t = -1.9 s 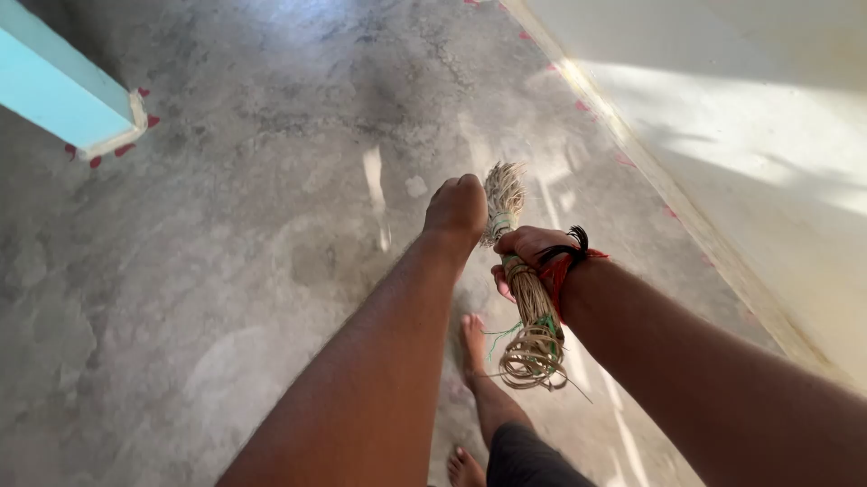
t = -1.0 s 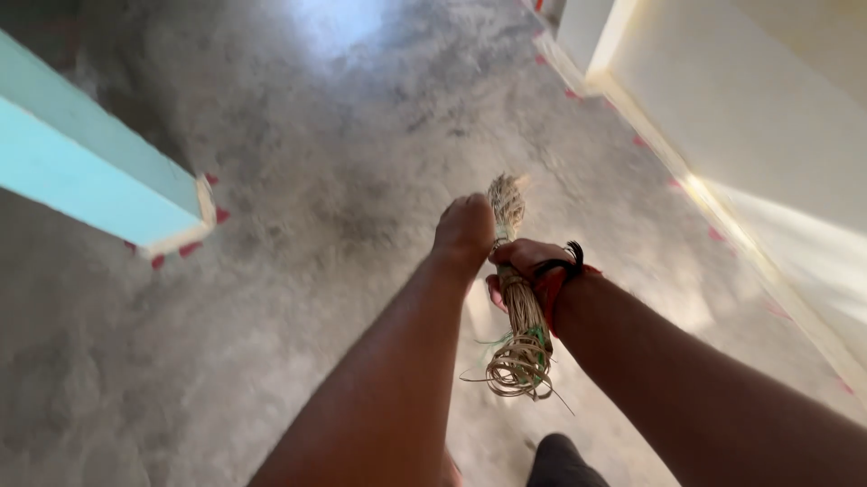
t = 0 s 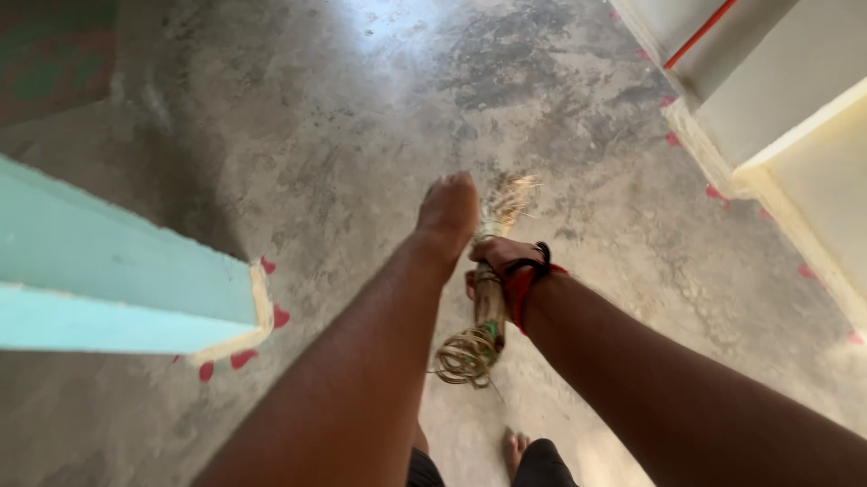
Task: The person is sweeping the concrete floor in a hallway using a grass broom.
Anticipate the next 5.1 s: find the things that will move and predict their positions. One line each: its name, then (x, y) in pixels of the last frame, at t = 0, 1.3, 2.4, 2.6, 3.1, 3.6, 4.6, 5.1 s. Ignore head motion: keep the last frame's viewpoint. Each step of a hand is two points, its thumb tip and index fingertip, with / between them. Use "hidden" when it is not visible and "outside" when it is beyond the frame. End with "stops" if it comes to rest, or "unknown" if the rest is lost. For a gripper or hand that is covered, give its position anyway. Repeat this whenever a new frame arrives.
grass broom with green ties: (488, 260) (374, 179) outside outside outside outside outside outside
left hand: (464, 191)/(465, 188) (313, 100)/(333, 110) outside outside outside outside outside outside
right hand: (473, 251)/(481, 256) (354, 169)/(368, 179) outside outside outside outside outside outside

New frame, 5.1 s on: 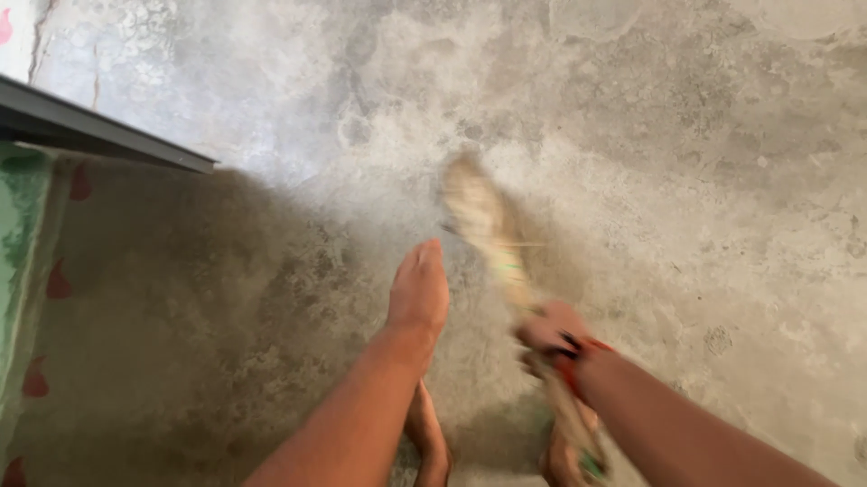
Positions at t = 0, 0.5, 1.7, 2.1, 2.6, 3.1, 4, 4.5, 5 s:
grass broom with green ties: (523, 300) (492, 275) (686, 192) (622, 204) (629, 185) (699, 188) (628, 203) (727, 190) (631, 195)
left hand: (430, 242)/(429, 241) (469, 215)/(468, 207) (556, 122)/(556, 115) (541, 128)/(536, 114) (551, 115)/(553, 117) (550, 111)/(544, 99) (543, 119)/(552, 122) (519, 112)/(528, 111) (472, 94)/(482, 97)
right hand: (522, 326)/(521, 328) (497, 317)/(511, 288) (664, 218)/(696, 185) (623, 246)/(639, 213) (629, 222)/(663, 185) (675, 223)/(718, 187) (623, 235)/(650, 199) (701, 219)/(739, 187) (640, 222)/(641, 195)

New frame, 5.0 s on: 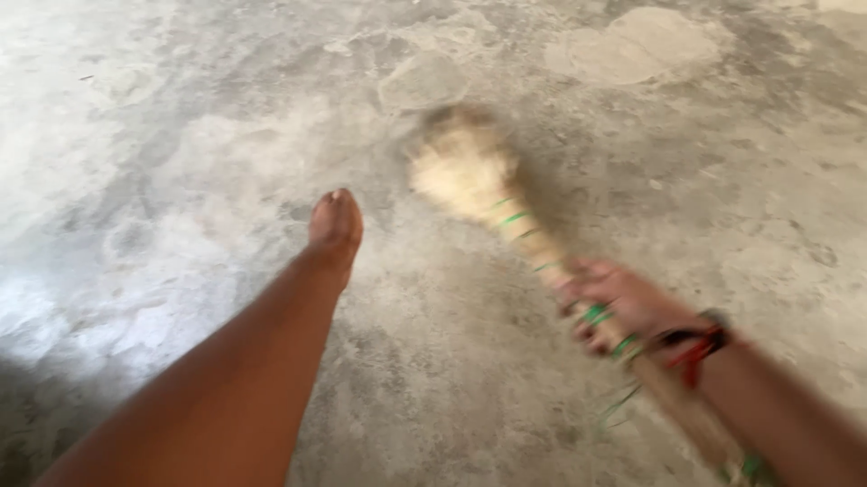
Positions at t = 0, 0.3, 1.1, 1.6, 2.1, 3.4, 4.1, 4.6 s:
grass broom with green ties: (545, 260) (550, 248) (480, 262) (598, 244) (558, 240) (496, 191) (517, 171) (520, 207)
left hand: (343, 195)/(358, 204) (349, 195)/(356, 196) (353, 192)/(362, 195) (356, 197)/(361, 210) (369, 187)/(383, 203) (359, 152)/(364, 160) (370, 143)/(379, 159) (387, 115)/(388, 134)
right hand: (567, 283)/(557, 263) (548, 288)/(573, 257) (499, 300)/(512, 265) (587, 281)/(607, 252) (552, 269)/(565, 240) (491, 212)/(496, 200) (508, 197)/(519, 181) (524, 231)/(538, 222)

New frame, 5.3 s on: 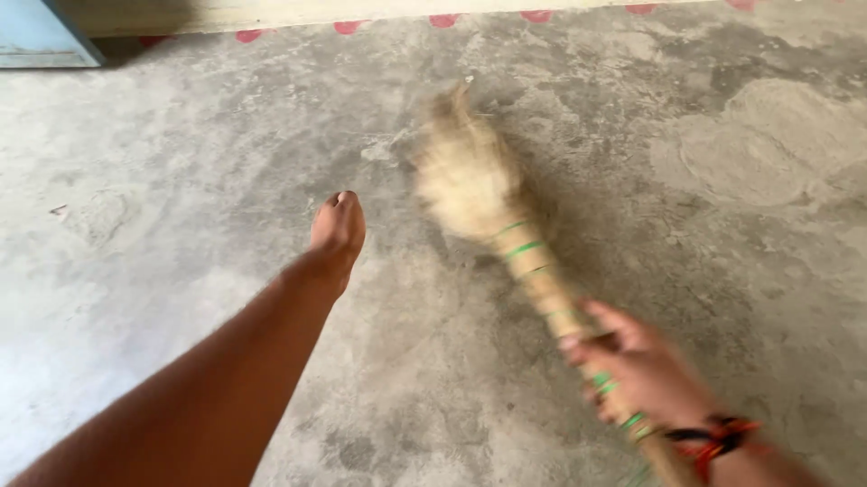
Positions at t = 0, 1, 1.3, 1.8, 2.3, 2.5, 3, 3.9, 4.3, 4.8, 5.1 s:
grass broom with green ties: (551, 298) (614, 271) (496, 296) (548, 258) (540, 255) (460, 241) (539, 262) (549, 211) (472, 260) (454, 212) (527, 259)
left hand: (357, 205)/(364, 212) (355, 206)/(366, 216) (388, 176)/(384, 180) (386, 180)/(380, 191) (557, 254)/(556, 281) (485, 232)/(472, 244) (562, 254)/(558, 276) (564, 192)/(531, 186) (472, 221)/(447, 229) (467, 192)/(455, 201) (552, 255)/(534, 258)
right hand: (565, 339)/(584, 302) (616, 320)/(623, 290) (503, 349)/(521, 297) (537, 289)/(547, 280) (531, 287)/(524, 294) (475, 283)/(466, 267) (522, 300)/(516, 291) (542, 255)/(537, 248) (473, 285)/(477, 273) (481, 290)/(482, 229) (492, 335)/(510, 298)

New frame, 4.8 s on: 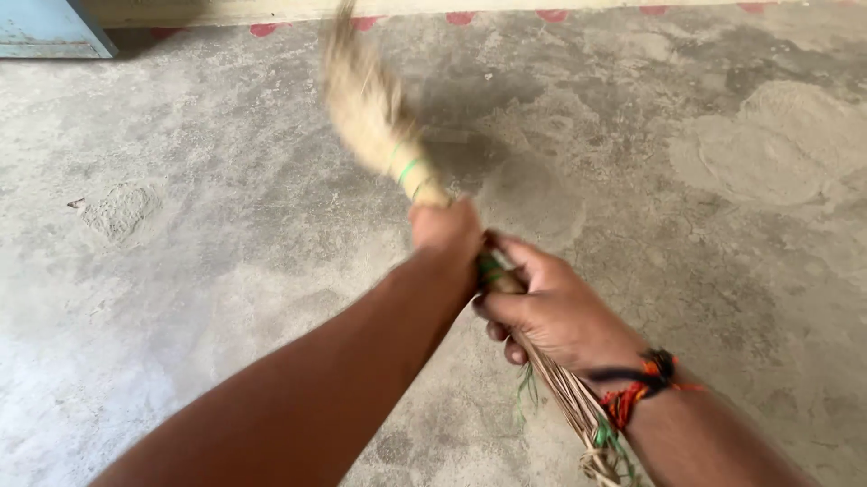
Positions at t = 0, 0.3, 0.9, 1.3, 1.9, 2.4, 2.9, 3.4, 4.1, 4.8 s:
grass broom with green ties: (452, 227) (525, 274) (462, 263) (450, 211) (504, 244) (527, 307) (528, 334) (492, 277) (412, 252) (394, 282)
left hand: (465, 207)/(452, 216) (549, 269)/(530, 273) (479, 268)/(458, 267) (471, 202)/(441, 198) (515, 250)/(489, 224) (527, 307)/(498, 288) (551, 334)/(505, 321) (510, 269)/(455, 238) (426, 241)/(386, 246) (404, 267)/(351, 278)
right hand: (483, 305)/(482, 244) (494, 351)/(511, 313) (452, 336)/(463, 313) (449, 314)/(472, 241) (471, 337)/(501, 293) (525, 416)/(546, 357) (579, 452)/(569, 393) (521, 386)/(521, 338) (452, 304)/(445, 314) (434, 328)/(429, 327)

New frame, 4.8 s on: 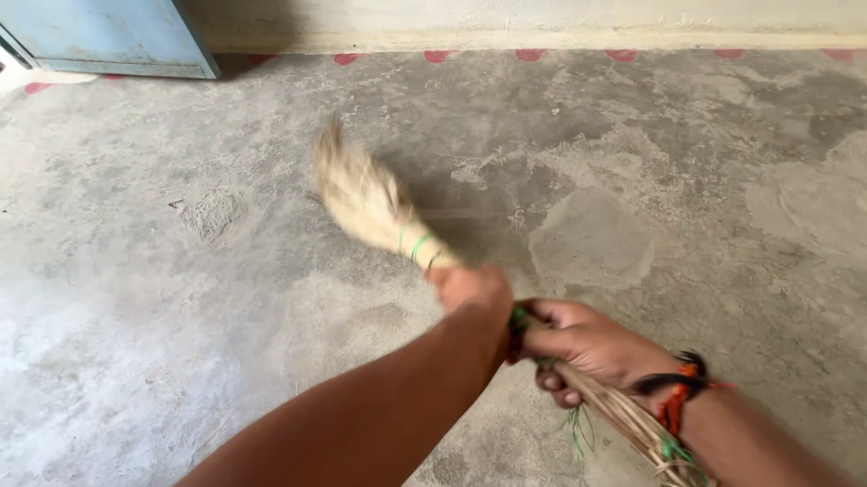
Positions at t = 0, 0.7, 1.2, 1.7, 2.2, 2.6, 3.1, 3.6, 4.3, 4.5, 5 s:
grass broom with green ties: (473, 287) (455, 301) (522, 236) (555, 280) (481, 312) (628, 262) (581, 296) (505, 315) (495, 311) (572, 305) (497, 312)
left hand: (481, 274)/(426, 280) (465, 283)/(415, 284) (550, 258)/(525, 231) (494, 245)/(480, 272) (456, 171)/(439, 168) (448, 206)/(438, 209) (448, 209)/(436, 205) (446, 208)/(435, 202) (450, 210)/(438, 209) (447, 209)/(435, 206) (443, 205)/(424, 196)
right hand: (517, 335)/(508, 335) (494, 357)/(488, 332) (512, 338)/(539, 293) (559, 308)/(563, 286) (488, 328)/(497, 309) (615, 290)/(628, 276) (598, 329)/(599, 304) (527, 346)/(528, 317) (513, 347)/(515, 310) (583, 334)/(604, 315) (506, 354)/(519, 313)

